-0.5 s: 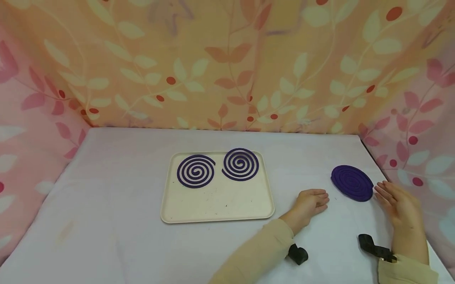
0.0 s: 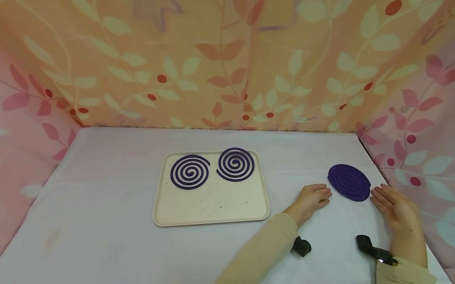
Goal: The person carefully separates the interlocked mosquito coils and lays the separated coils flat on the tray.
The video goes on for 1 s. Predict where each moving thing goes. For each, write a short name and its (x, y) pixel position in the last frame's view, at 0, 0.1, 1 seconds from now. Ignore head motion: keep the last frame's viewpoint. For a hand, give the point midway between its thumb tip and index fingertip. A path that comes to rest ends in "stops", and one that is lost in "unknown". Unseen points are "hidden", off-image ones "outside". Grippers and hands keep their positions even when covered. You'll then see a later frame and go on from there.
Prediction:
right hand: (385, 189) (384, 189) (375, 190)

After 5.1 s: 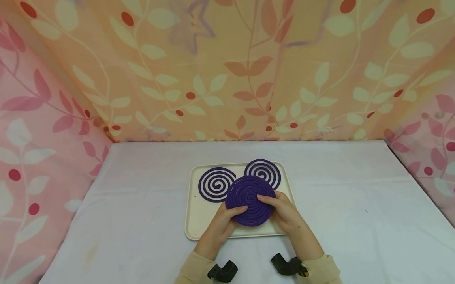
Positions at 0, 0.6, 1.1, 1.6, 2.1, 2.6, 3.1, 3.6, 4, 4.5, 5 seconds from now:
purple spiral mosquito coil: (250, 200) (248, 199) (248, 197) (248, 197) (248, 197) (252, 195) (253, 195) (256, 193) (258, 197) (252, 193) (254, 187)
purple spiral mosquito coil: (250, 200) (248, 199) (248, 197) (248, 197) (248, 197) (252, 195) (253, 195) (256, 193) (258, 197) (252, 193) (254, 187)
left hand: (247, 202) (246, 201) (245, 201) (245, 199) (243, 201) (246, 199) (247, 201) (245, 201) (244, 201) (233, 191) (239, 195)
right hand: (256, 196) (256, 196) (256, 195) (256, 195) (257, 194) (261, 190) (266, 188) (272, 184) (275, 183) (273, 185) (276, 183)

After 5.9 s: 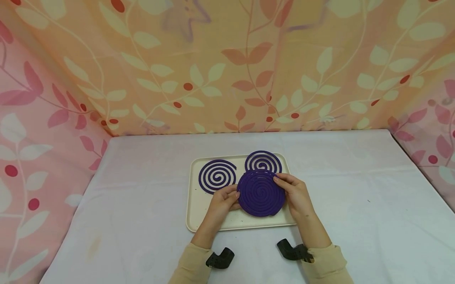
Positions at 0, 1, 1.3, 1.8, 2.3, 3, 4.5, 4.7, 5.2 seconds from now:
purple spiral mosquito coil: (261, 193) (259, 192) (259, 192) (264, 183) (260, 182) (252, 183) (256, 188) stops
purple spiral mosquito coil: (261, 193) (259, 192) (259, 192) (264, 183) (260, 182) (253, 183) (258, 189) stops
right hand: (274, 177) (273, 178) (274, 177) (282, 173) (279, 173) (271, 178) (270, 179) (271, 177) (274, 176)

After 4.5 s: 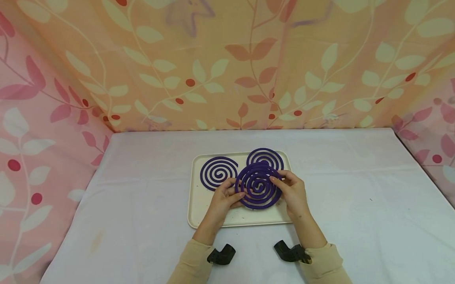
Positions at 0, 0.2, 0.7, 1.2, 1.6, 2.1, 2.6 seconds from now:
purple spiral mosquito coil: (258, 185) (258, 185) (257, 184) (257, 185) (256, 184) (253, 183) (229, 185)
purple spiral mosquito coil: (259, 187) (260, 186) (259, 186) (259, 186) (260, 187) (262, 189) (271, 190)
left hand: (243, 190) (243, 189) (242, 189) (242, 188) (241, 186) (237, 186) (215, 184)
right hand: (272, 177) (273, 175) (276, 174) (276, 174) (276, 174) (277, 175) (284, 174)

